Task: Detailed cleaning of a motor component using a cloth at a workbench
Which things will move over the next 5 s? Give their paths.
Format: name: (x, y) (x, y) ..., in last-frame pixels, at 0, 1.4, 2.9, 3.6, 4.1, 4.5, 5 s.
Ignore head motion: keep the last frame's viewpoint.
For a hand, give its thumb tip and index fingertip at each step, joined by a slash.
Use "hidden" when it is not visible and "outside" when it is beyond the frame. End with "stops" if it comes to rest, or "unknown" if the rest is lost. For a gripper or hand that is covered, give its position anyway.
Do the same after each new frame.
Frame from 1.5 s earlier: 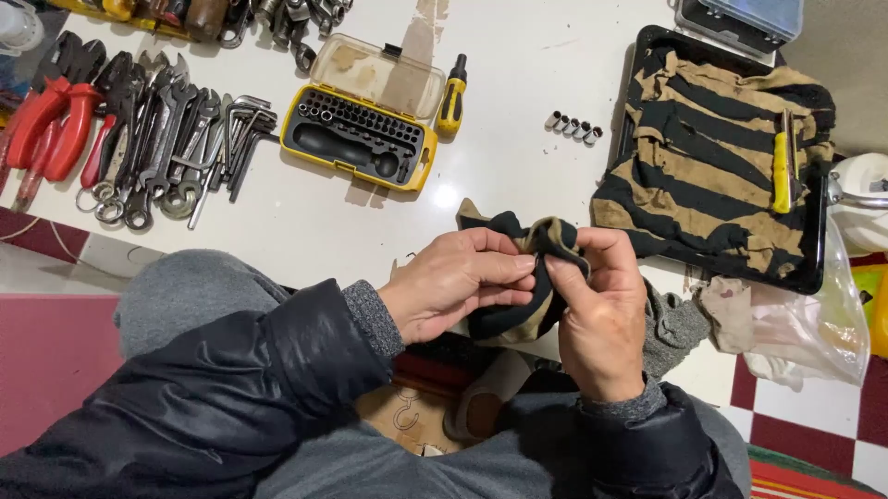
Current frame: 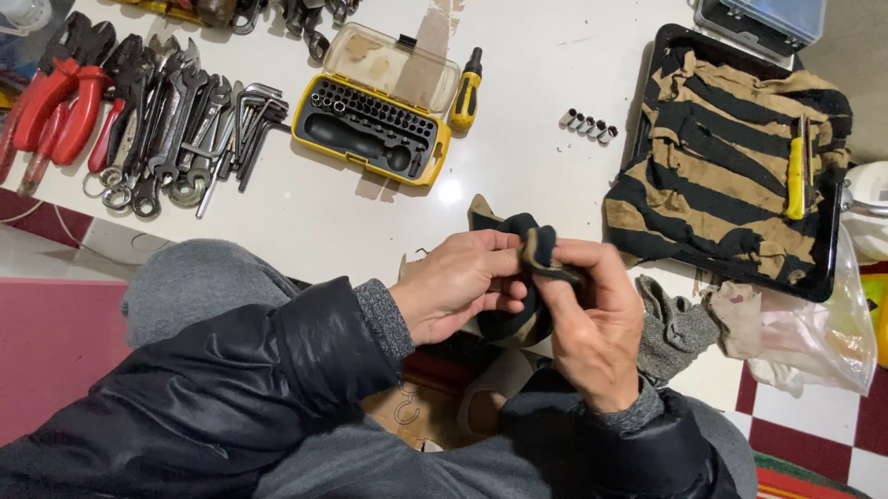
black and tan striped cloth: (526, 281) (526, 282) (528, 277) (538, 286) (533, 289) (536, 292) (533, 298)
right hand: (545, 267)/(552, 253) (540, 268)/(550, 249) (556, 264)/(566, 252) (574, 258)/(583, 236) (555, 271)/(553, 241) (565, 277)/(564, 255) (552, 286)/(548, 265)

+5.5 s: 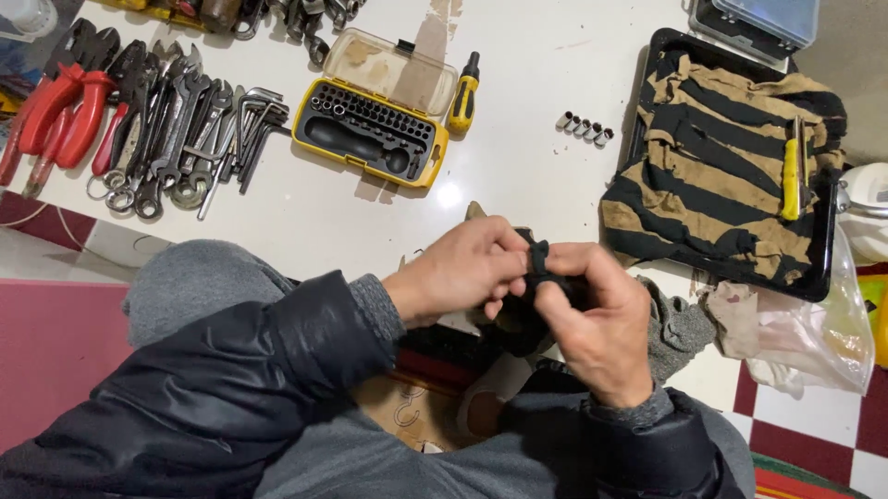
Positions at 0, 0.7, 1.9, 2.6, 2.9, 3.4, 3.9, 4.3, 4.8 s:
small chrome socket: hidden (547, 254) hidden hidden hidden hidden hidden (526, 252) hidden
left hand: (530, 261)/(528, 260) (548, 269)/(554, 250) (529, 264)/(528, 266) (528, 261)/(524, 269) (536, 273)/(531, 277) (539, 281)/(532, 280) (530, 274)/(534, 259) (516, 249)/(525, 235) (521, 258)/(522, 256)
right hand: (542, 280)/(541, 269) (567, 272)/(574, 259) (540, 280)/(536, 267) (544, 280)/(546, 265) (547, 278)/(548, 259) (547, 279)/(543, 260) (543, 274)/(543, 253) (563, 259)/(563, 233) (538, 280)/(534, 262)

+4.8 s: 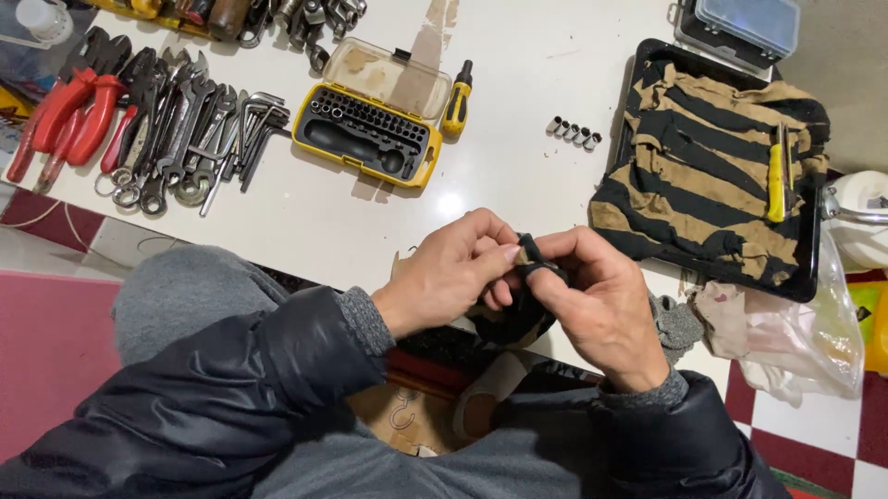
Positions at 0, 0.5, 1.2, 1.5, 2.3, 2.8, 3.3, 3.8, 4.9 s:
black and tan striped cloth: (519, 301) (520, 307) (521, 316) (511, 313) (492, 309) (507, 290) (495, 305) stops
left hand: (512, 252)/(514, 251) (527, 256)/(528, 246) (535, 258)/(532, 261) (509, 258)/(512, 258) (510, 248)/(507, 236) (495, 220)/(507, 227) (519, 243)/(516, 238) (507, 253)/(507, 259) (512, 267)/(509, 261)
right hand: (528, 272)/(524, 254) (542, 263)/(547, 240) (547, 263)/(549, 240) (528, 276)/(534, 259) (527, 252)/(527, 232) (568, 230)/(572, 207) (531, 253)/(527, 235) (524, 270)/(521, 258) (524, 270)/(528, 257)

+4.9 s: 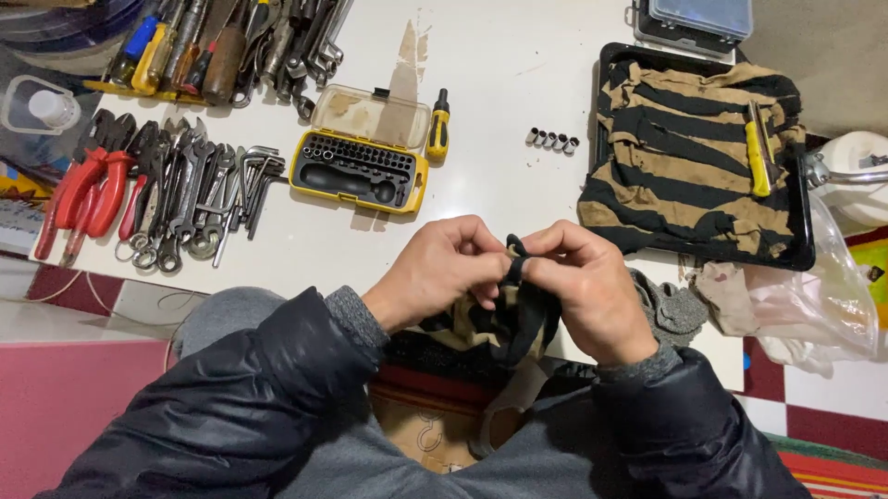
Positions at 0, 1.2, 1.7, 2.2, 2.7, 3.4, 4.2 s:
black and tan striped cloth: (502, 309) (501, 305) (499, 307) (498, 310) (492, 308) (489, 312) (482, 313)
left hand: (509, 267)/(506, 262) (493, 240)/(496, 246) (505, 253)/(503, 254) (501, 257)/(499, 261) (498, 248)/(497, 254) (497, 257)/(500, 260) (492, 248)/(497, 252)
right hand: (521, 269)/(523, 256) (528, 240)/(525, 225) (523, 244)/(517, 234) (518, 247)/(511, 240) (512, 258)/(508, 245) stops

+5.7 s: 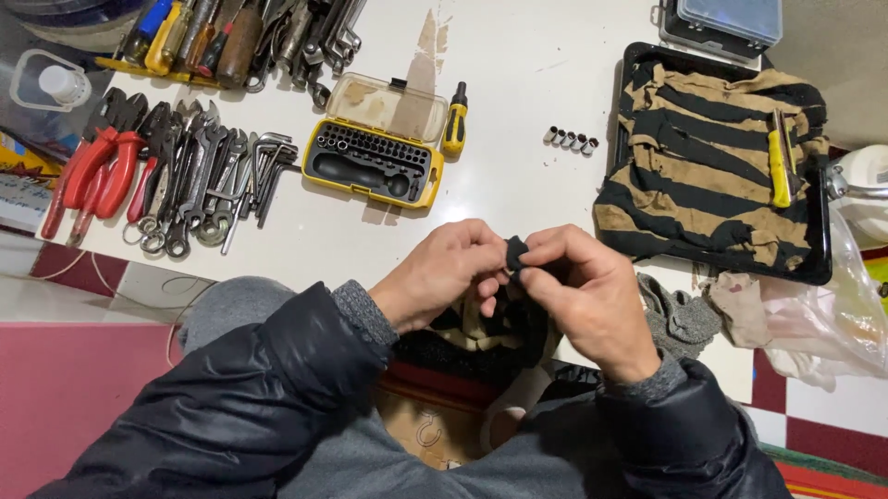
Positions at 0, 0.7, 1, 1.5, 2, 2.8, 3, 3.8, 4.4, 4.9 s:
black and tan striped cloth: (497, 313) (495, 313) (513, 310) (510, 299) (513, 295) (511, 303) (496, 310) (495, 312) (512, 308) (519, 306)
left hand: (505, 255)/(507, 262) (504, 252)/(506, 263) (517, 261)/(513, 261) (494, 226)/(517, 217) (502, 227)/(507, 224) (512, 250)/(518, 250) (503, 252)/(509, 251) (503, 260)/(512, 259) (513, 256)/(514, 253) (519, 259)/(521, 253)
right hand: (523, 272)/(524, 258) (518, 276)/(517, 264) (530, 268)/(534, 253) (539, 251)/(541, 225) (551, 240)/(548, 219) (525, 264)/(527, 240) (517, 269)/(519, 253) (514, 270)/(516, 258) (527, 271)/(537, 256) (542, 264)/(542, 246)

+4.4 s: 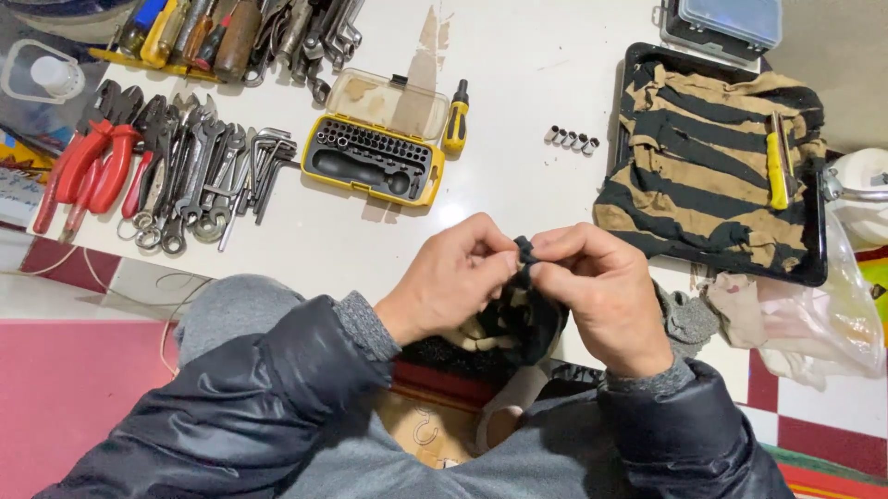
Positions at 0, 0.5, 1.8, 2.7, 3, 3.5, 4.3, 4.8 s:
black and tan striped cloth: (512, 309) (519, 307) (513, 308) (516, 309) (504, 314) (497, 314) stops
right hand: (527, 272)/(537, 257) (541, 265)/(542, 247) (531, 269)/(535, 255) (531, 271)/(534, 252) (520, 272)/(520, 250) (516, 271)/(513, 259) (526, 257)/(516, 240) (527, 256)/(515, 245)

